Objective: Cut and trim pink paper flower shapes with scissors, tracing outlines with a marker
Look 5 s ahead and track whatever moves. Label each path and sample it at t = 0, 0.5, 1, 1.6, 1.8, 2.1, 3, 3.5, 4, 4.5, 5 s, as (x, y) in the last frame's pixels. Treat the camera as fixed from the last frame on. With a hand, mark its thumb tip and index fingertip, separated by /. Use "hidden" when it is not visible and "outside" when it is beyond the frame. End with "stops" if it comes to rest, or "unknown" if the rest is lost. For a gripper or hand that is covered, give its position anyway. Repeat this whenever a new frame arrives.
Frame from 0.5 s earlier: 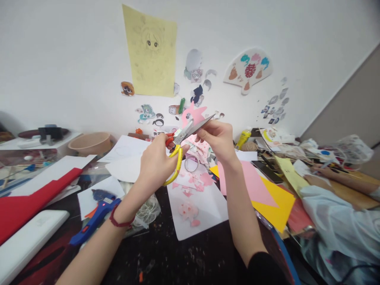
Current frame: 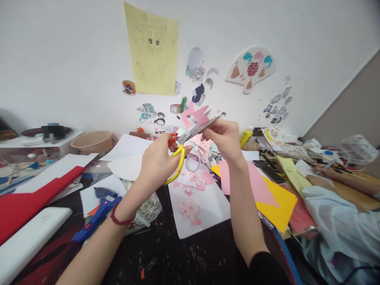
pink paper flower cutout: (195, 116) (194, 119) (193, 116) (190, 115) (190, 113) (191, 110) (191, 110) (195, 105) (196, 105) stops
left hand: (188, 146)/(174, 145) (187, 147)/(172, 149) (187, 147)/(171, 149) (185, 146)/(171, 149) (186, 147)/(171, 149) (185, 145)/(171, 148) (184, 145)/(170, 149) stops
right hand: (200, 129)/(200, 129) (201, 131)/(200, 130) (199, 128)/(199, 130) (204, 124)/(203, 124) (203, 122)/(203, 122) (201, 119)/(201, 121) (202, 118)/(202, 120) (198, 120)/(199, 121) stops

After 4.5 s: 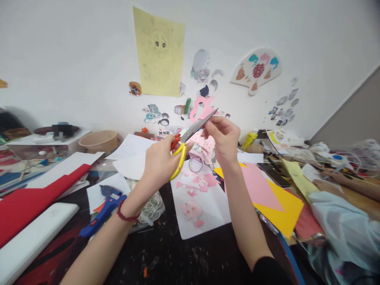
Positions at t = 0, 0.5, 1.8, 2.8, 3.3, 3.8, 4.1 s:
pink paper flower cutout: (202, 108) (204, 107) (209, 107) (209, 105) (208, 106) (202, 111) (198, 117)
left hand: (191, 144)/(174, 151) (190, 145)/(174, 152) (190, 146)/(175, 153) (191, 145)/(174, 154) (189, 147)/(174, 155) (189, 147)/(174, 157) (191, 148)/(177, 158)
right hand: (205, 122)/(206, 122) (204, 121)/(206, 122) (205, 120)/(205, 122) (208, 119)/(206, 121) (206, 119)/(204, 121) (203, 121)/(200, 124) (202, 122)/(200, 126)

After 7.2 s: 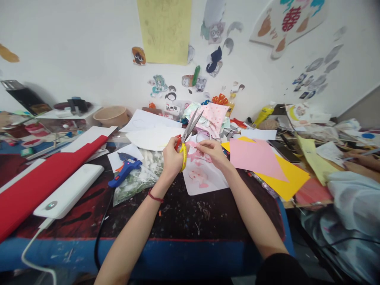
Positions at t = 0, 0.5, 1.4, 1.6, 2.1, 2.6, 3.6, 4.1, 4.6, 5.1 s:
scissors with red and yellow handles: (185, 138) (186, 139) (194, 146) (195, 146) (194, 146) (195, 147) (195, 146) (195, 146) (188, 143) (190, 147)
pink paper flower cutout: (194, 147) (200, 136) (208, 130) (205, 129) (205, 131) (203, 132) (202, 133) (203, 133) (194, 136) (205, 133)
left hand: (188, 145)/(184, 144) (191, 144)/(181, 140) (199, 152)/(190, 148) (199, 152)/(191, 149) (198, 152)/(191, 147) (200, 153)/(192, 150) (200, 152)/(191, 151) (200, 153)/(192, 146) (194, 148)/(185, 148) (196, 154)/(187, 150)
right hand: (197, 146)/(197, 149) (204, 139)/(203, 139) (210, 136)/(211, 137) (210, 137)/(211, 136) (209, 139)/(209, 139) (209, 139)/(209, 139) (210, 138)/(210, 140) (211, 137)/(211, 138) (207, 138)/(206, 133) (208, 137)/(209, 141)

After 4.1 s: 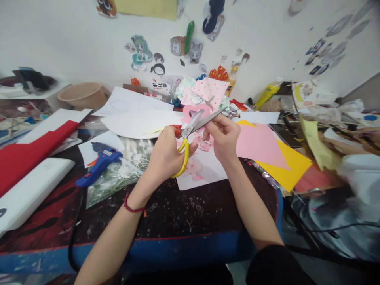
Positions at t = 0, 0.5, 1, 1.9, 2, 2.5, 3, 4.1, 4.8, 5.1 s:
scissors with red and yellow handles: (186, 133) (177, 129) (181, 134) (171, 131) (170, 129) (173, 133) (171, 138) (172, 142) stops
pink paper flower cutout: (196, 116) (185, 120) (198, 117) (209, 117) (210, 118) (205, 123) (204, 128) (212, 161) stops
left hand: (192, 142)/(182, 134) (184, 135)/(173, 136) (187, 143)/(177, 138) (175, 137)/(164, 143) (172, 136)/(162, 142) (169, 142)/(164, 143) (175, 147)/(170, 141) (192, 154)/(189, 155) (200, 162)/(196, 163) (212, 167)/(213, 168)
right hand: (205, 121)/(206, 123) (201, 123)/(200, 116) (202, 121)/(203, 127) (214, 119)/(213, 124) (213, 120)/(212, 125) (210, 120)/(206, 124) (207, 124)/(204, 128) (218, 157)/(215, 151) (258, 160)/(259, 158) (271, 166)/(265, 163)

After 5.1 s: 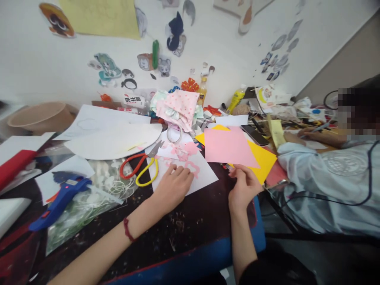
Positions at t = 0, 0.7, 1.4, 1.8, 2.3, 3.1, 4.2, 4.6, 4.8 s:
black and red marker pen: hidden (227, 170) (229, 184) (220, 208) (209, 188) (210, 159) stops
left hand: (189, 179)/(191, 178) (214, 219)/(212, 216) (211, 212)/(216, 202) (208, 208)/(213, 196) (200, 201)/(208, 187) (194, 194)/(196, 178) (192, 190)/(195, 178) stops
right hand: (240, 169)/(235, 166) (225, 168)/(226, 164) (230, 179)/(231, 175) (237, 217)/(237, 212) (208, 180)/(199, 175) (192, 155)/(194, 154) (187, 159)/(195, 165) stops

